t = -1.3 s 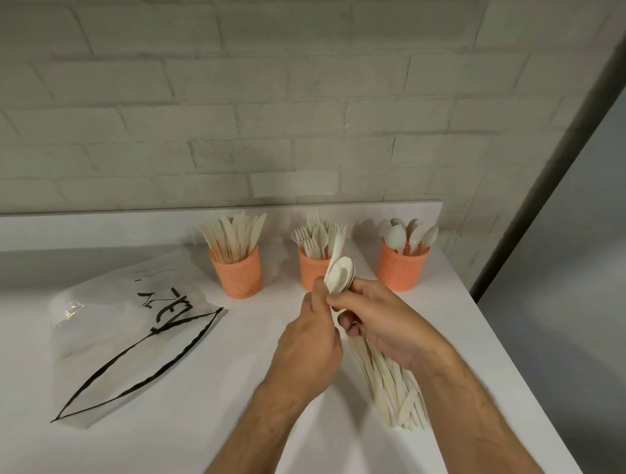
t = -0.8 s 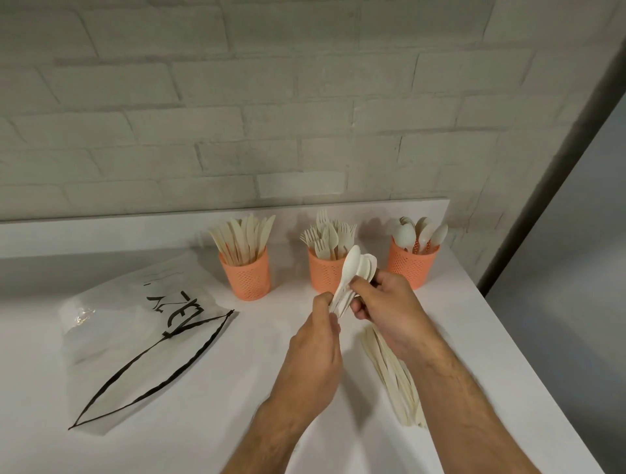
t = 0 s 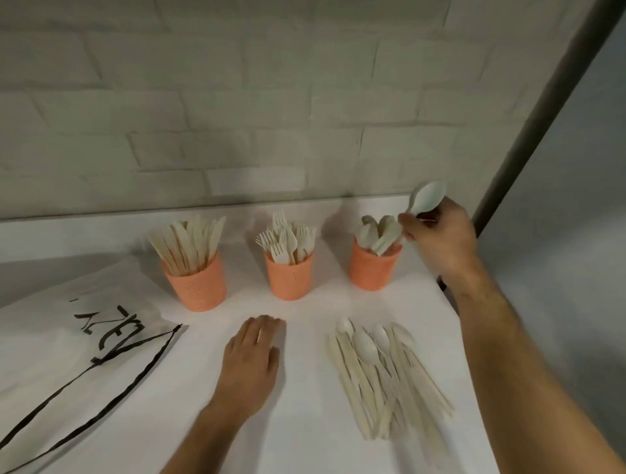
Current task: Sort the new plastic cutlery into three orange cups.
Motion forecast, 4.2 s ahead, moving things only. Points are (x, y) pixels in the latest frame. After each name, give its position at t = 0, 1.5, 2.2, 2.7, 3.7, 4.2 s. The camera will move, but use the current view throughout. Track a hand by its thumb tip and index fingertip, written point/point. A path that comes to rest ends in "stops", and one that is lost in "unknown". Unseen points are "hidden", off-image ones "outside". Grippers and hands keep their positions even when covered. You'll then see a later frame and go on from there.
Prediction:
bundle of mixed white plastic cutlery: (381, 376) (409, 388) (403, 373) (410, 367) (274, 333) (277, 346)
left hand: (274, 350)/(277, 327) (367, 378)/(343, 357) (349, 359)/(335, 348) (382, 374)/(371, 370) (294, 326)/(293, 343) (298, 326)/(313, 329)
right hand: (402, 215)/(411, 206) (409, 388)/(430, 381) (409, 379)/(430, 375) (418, 379)/(425, 369) (318, 328)/(328, 329) (306, 319)/(300, 319)

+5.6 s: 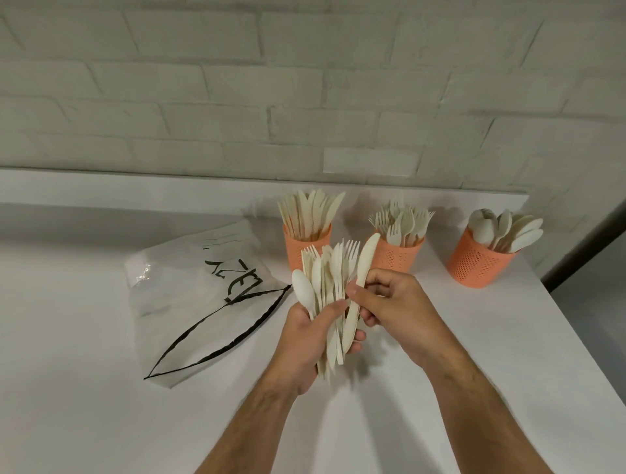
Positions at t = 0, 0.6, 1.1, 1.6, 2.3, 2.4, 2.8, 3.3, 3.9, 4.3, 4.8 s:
bundle of mixed white plastic cutlery: (328, 298) (279, 295) (269, 289) (285, 294) (277, 295) (269, 293) (271, 282) (300, 284) (313, 284) (309, 281) (289, 279)
white plastic knife: (359, 290) (348, 249) (333, 206) hidden hidden hidden hidden hidden hidden hidden hidden
white plastic knife: hidden hidden hidden hidden (306, 276) (309, 256) (321, 193) hidden hidden hidden hidden
few white plastic knives: hidden hidden hidden hidden hidden hidden hidden hidden hidden (330, 252) (331, 187)
left hand: (346, 297)/(355, 293) (300, 291)/(304, 295) (290, 288)/(296, 282) (309, 294)/(314, 284) (299, 293)/(305, 287) (293, 291)/(297, 289) (293, 291)/(292, 298) (301, 299)/(298, 288) (306, 307)/(295, 273) (305, 306)/(295, 272) (304, 286)/(312, 283)
right hand: (348, 287)/(347, 291) (344, 245)/(341, 250) (324, 205)/(329, 199) (294, 289)/(297, 290) (303, 272)/(307, 283) (311, 254)/(311, 262) (328, 191)/(326, 193) (299, 247)/(300, 246) (313, 248)/(316, 254) (303, 275)/(301, 261) (322, 194)/(326, 203)

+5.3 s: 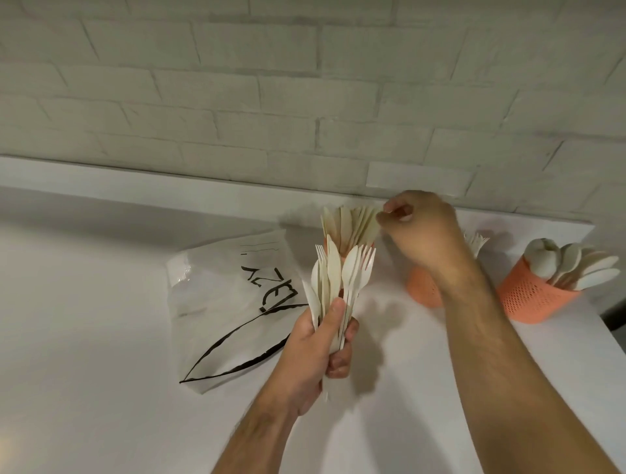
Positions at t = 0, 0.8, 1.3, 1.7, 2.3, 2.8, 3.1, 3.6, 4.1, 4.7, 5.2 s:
bundle of mixed white plastic cutlery: (335, 298) (344, 301) (348, 298) (345, 291) (330, 290) (302, 289) (293, 289) (309, 286) (349, 291) (346, 293) (362, 289)
few white plastic knives: hidden (355, 307) (364, 296) (366, 290) (370, 280) (408, 222) (373, 207) hidden hidden hidden hidden
few white plastic forks: hidden hidden hidden hidden hidden hidden hidden hidden hidden (405, 264) (371, 293)
left hand: (341, 298)/(352, 310) (354, 292)/(381, 293) (361, 292)/(370, 277) (350, 284)/(370, 279) (343, 291)/(368, 277) (312, 298)/(325, 291) (303, 289)/(315, 294) (327, 290)/(337, 280) (360, 284)/(380, 299) (366, 288)/(371, 302) (358, 270)/(405, 294)
right hand: (382, 215)/(383, 214) (357, 305)/(360, 312) (363, 309)/(352, 304) (352, 304)/(357, 306) (359, 309)/(345, 291) (388, 236)/(388, 224) (365, 216)/(367, 212) (374, 234)/(382, 215) (366, 282)/(365, 289) (401, 265)/(404, 266) (359, 302)/(368, 305)

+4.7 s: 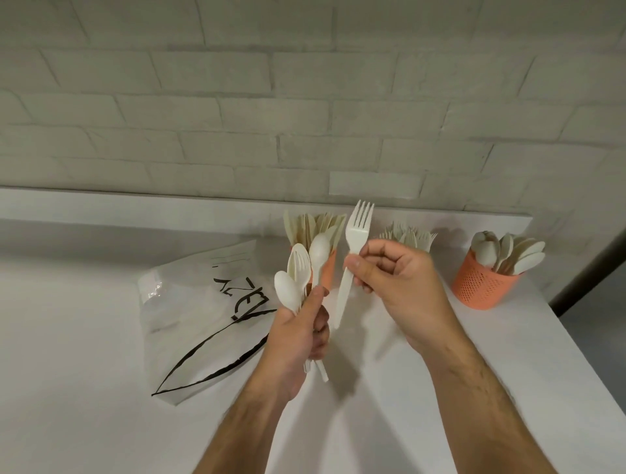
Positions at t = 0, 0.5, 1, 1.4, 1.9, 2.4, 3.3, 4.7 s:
bundle of mixed white plastic cutlery: (305, 291) (318, 286) (325, 282) (322, 288) (333, 291) (351, 284) (354, 292) (430, 306)
few white plastic forks: (351, 259) (326, 289) (329, 284) (335, 286) (360, 285) (409, 267) (415, 240) hidden
left hand: (322, 286)/(328, 297) (312, 268)/(358, 288) (326, 277)/(360, 305) (321, 288)/(341, 307) (334, 289)/(353, 299) (348, 291)/(363, 302) (369, 300)/(369, 318) (432, 297)/(456, 327)
right hand: (348, 261)/(351, 261) (315, 298)/(323, 300) (330, 299)/(327, 307) (329, 294)/(336, 305) (349, 296)/(356, 305) (403, 279)/(402, 284) (413, 247)/(419, 222) (452, 291)/(441, 306)

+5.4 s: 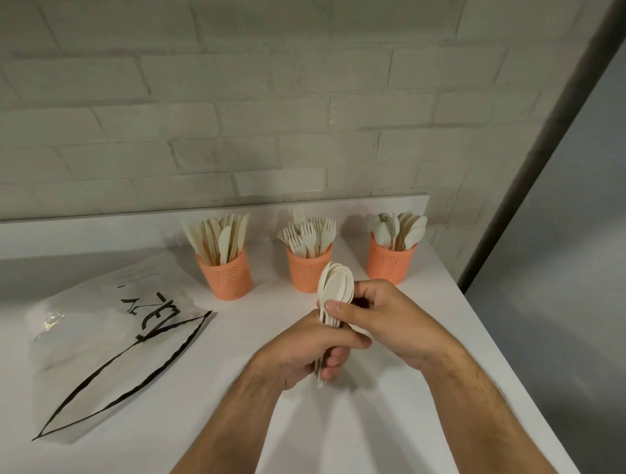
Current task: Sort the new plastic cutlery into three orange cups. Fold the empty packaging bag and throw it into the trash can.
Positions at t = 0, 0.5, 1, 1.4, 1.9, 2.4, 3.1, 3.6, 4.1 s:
bundle of mixed white plastic cutlery: (333, 308) (379, 281) (408, 219) hidden hidden hidden hidden hidden hidden
translucent packaging bag with black zipper: (115, 340) (115, 340) (115, 340) (115, 340) (115, 340) (115, 340) (82, 351) (204, 329) (347, 379)
left hand: (365, 347)/(354, 344) (362, 343)/(362, 332) (324, 333)/(331, 315) (323, 332)/(331, 312) (311, 334)/(326, 322) (123, 381)/(127, 354) (124, 329)/(130, 282) (129, 203)/(127, 218) (231, 305)/(242, 314)
right hand: (326, 303)/(320, 305) (371, 277)/(374, 280) (396, 217)/(401, 212) (395, 213)/(393, 194) (375, 225)/(374, 210) (219, 319)/(205, 300) (135, 293)/(125, 285) (329, 304)/(346, 295) (435, 274)/(426, 278)

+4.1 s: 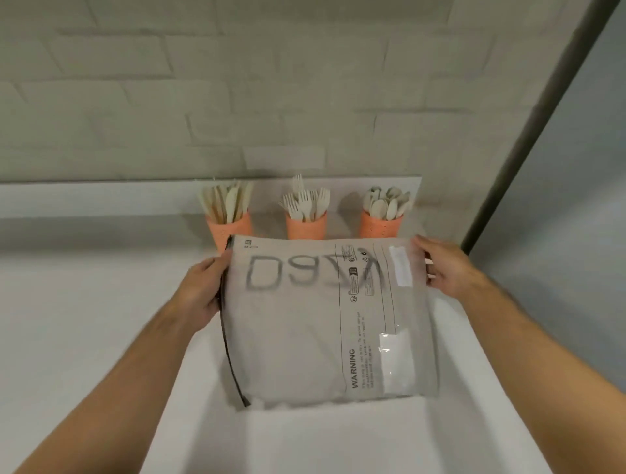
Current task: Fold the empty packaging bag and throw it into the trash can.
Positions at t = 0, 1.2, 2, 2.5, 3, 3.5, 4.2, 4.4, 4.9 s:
translucent packaging bag with black zipper: (330, 321) (319, 335) (311, 336) (311, 336) (311, 336) (312, 339) (270, 326) (255, 330) (262, 339)
left hand: (234, 250)/(243, 261) (229, 359)/(218, 348) (288, 304)/(282, 273) (261, 289)/(251, 266) (289, 358)/(280, 314) (284, 364)/(257, 315) (259, 374)/(251, 326) (219, 337)/(230, 340) (226, 343)/(236, 315)
right hand: (413, 237)/(406, 241) (417, 335)/(422, 345) (341, 304)/(351, 274) (371, 284)/(379, 264) (375, 350)/(391, 322) (402, 373)/(413, 375) (290, 375)/(266, 330) (293, 392)/(261, 345) (303, 390)/(300, 350)

